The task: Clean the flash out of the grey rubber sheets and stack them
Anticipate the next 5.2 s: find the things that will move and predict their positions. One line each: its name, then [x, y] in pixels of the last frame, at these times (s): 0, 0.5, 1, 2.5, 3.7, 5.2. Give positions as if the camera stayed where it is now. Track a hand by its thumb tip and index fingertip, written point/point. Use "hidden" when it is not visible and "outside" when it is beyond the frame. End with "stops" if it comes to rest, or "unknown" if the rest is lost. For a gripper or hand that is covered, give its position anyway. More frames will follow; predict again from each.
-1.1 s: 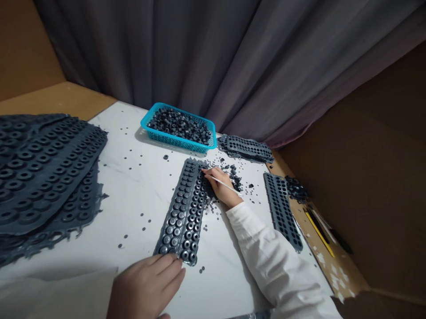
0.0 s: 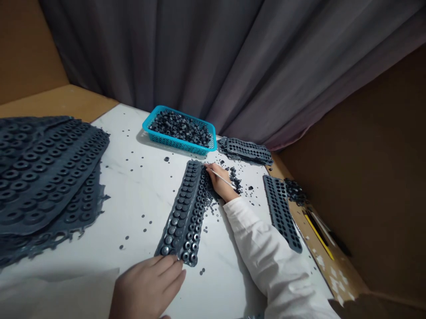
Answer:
thin white stick tool: [223, 179] [236, 177] [224, 274] [215, 297] outside [224, 269]
left hand: [180, 313]/[189, 274] [183, 304]/[187, 273] [176, 309]/[184, 276] [170, 312]/[181, 286] [164, 311]/[178, 289] [164, 312]/[180, 283]
right hand: [208, 169]/[205, 169] [220, 169]/[218, 169] [189, 257]/[186, 256] [181, 273]/[180, 272] [185, 262]/[180, 261] [188, 244]/[186, 245]

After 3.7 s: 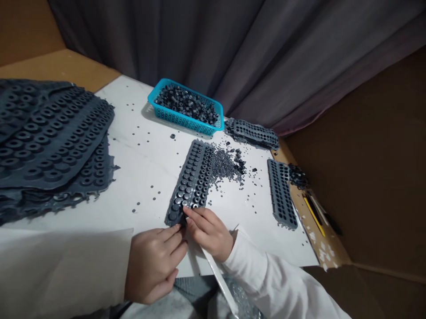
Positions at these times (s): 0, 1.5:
thin white stick tool: [218, 276] [228, 233]
right hand: [191, 227]/[186, 225] [195, 212]/[192, 212]

